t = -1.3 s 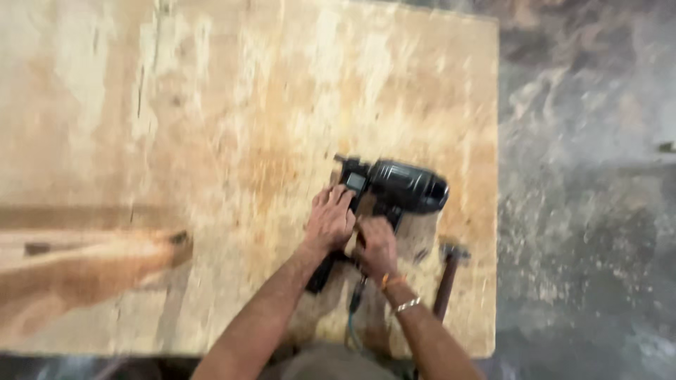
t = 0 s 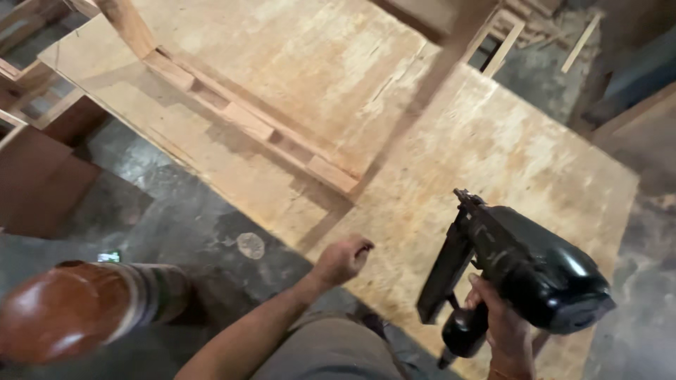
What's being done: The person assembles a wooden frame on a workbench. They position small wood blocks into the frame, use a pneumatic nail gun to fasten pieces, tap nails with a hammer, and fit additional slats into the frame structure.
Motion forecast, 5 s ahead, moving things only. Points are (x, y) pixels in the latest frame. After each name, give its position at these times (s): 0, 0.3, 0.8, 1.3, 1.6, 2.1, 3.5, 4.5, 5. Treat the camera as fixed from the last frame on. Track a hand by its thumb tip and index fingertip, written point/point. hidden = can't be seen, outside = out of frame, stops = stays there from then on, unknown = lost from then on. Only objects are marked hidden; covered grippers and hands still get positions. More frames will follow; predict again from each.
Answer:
black pneumatic nail gun: (512, 269) (393, 296) (327, 260) (284, 245) (275, 252) (291, 256) (358, 206) (340, 192) (351, 197)
left hand: (366, 253)/(370, 248) (307, 238)/(310, 232) (333, 200)/(341, 189) (338, 199)/(342, 174) (339, 197)/(341, 171) (338, 199)/(347, 179) (339, 192)/(354, 181) (317, 188)/(328, 163) (316, 187)/(328, 164)
right hand: (473, 280)/(475, 288) (374, 315)/(381, 317) (312, 295)/(331, 276) (254, 267)/(273, 265) (243, 273)/(258, 277) (264, 268)/(278, 261) (338, 211)/(336, 221) (320, 202)/(323, 209) (330, 208)/(330, 216)

